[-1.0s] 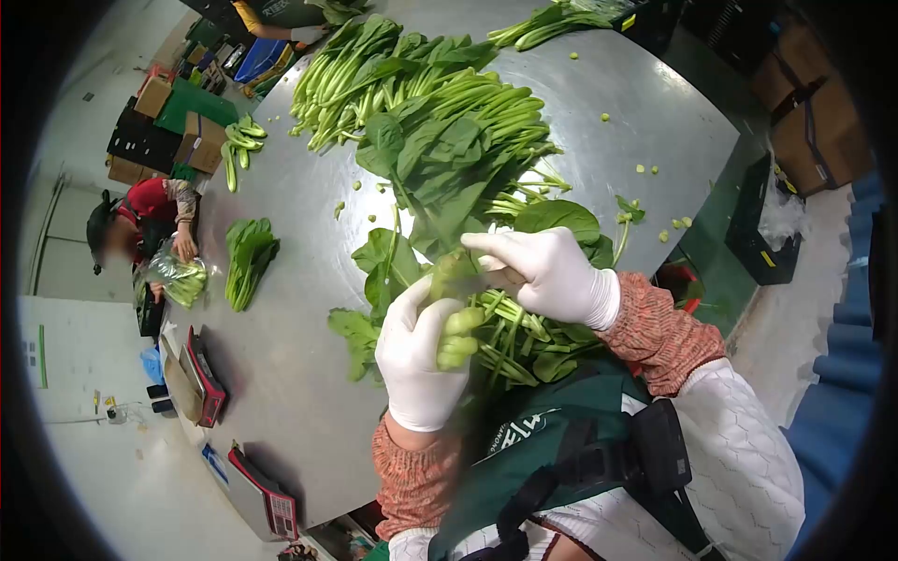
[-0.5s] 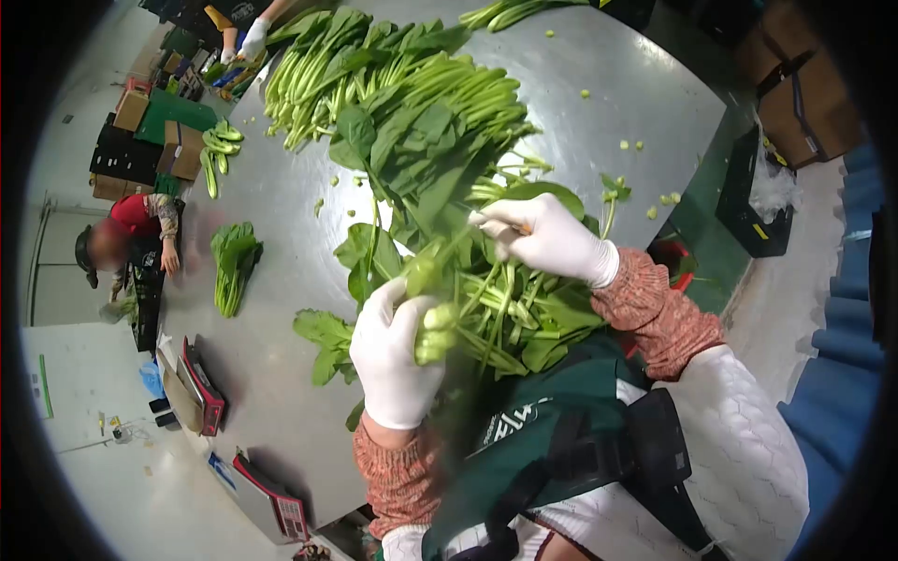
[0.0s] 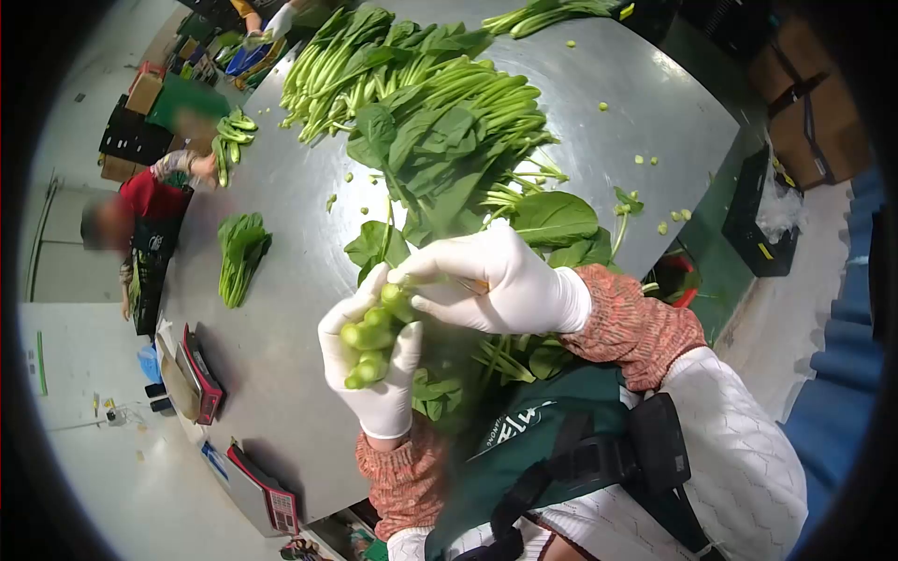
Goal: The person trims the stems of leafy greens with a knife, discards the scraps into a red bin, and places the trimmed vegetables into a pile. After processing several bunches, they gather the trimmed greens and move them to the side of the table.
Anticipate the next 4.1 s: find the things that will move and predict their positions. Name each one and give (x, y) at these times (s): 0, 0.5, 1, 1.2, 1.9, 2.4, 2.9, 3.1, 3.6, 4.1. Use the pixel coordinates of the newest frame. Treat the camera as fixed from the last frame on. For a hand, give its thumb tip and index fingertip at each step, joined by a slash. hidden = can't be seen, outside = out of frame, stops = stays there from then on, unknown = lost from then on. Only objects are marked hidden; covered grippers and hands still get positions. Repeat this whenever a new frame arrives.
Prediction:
small knife with orange handle: (446, 285) (543, 173) (577, 169) (567, 182) (537, 105) (551, 132) (525, 118) (510, 189) (482, 282) (508, 295)
bunch of leafy greens: (386, 337) (289, 324) (261, 288) stops
leafy green stalk: hidden hidden hidden hidden hidden (464, 120) (427, 122) (368, 249) (450, 290) (475, 298)
left hand: (422, 325)/(361, 284) (212, 325)/(208, 310) (215, 318)/(245, 326) (243, 321)/(257, 323) (297, 302)/(301, 295) (391, 245)/(380, 224) (435, 286)/(424, 254) (460, 261)/(460, 216) (446, 306)/(438, 282) (490, 317)/(483, 284)
right hand: (424, 305)/(401, 278) (519, 201)/(505, 161) (551, 155)/(555, 149) (542, 146)/(542, 137) (525, 118)/(524, 107) (539, 138)/(539, 139) (494, 130)/(496, 132) (474, 229)/(482, 234) (487, 281)/(471, 237) (486, 315)/(502, 292)

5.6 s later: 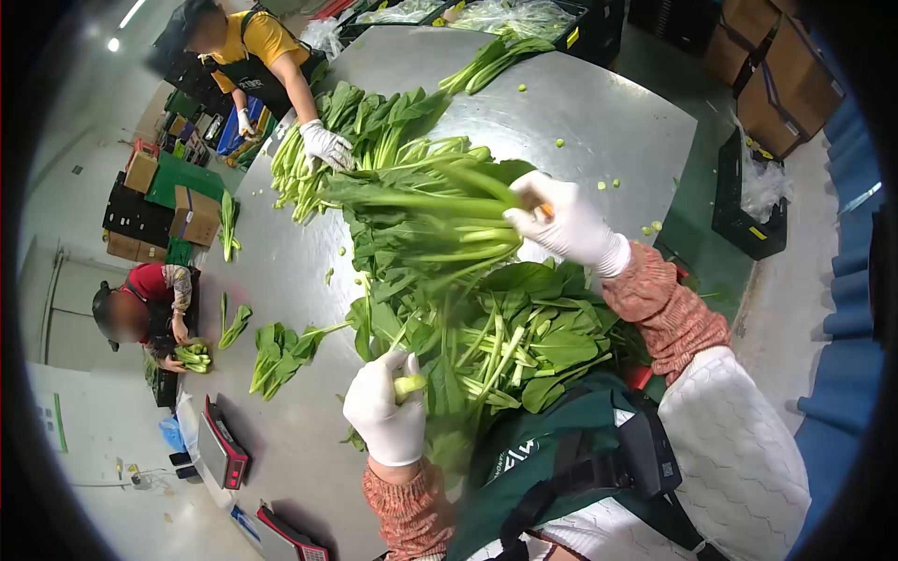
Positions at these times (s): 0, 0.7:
small knife with orange handle: (533, 205) (480, 311)
leafy green stalk: (425, 393) (451, 376)
leafy green stalk: (435, 203) (408, 340)
left hand: (408, 361)/(399, 357) (444, 364)/(431, 348)
right hand: (511, 216)/(514, 201) (460, 335)/(448, 320)

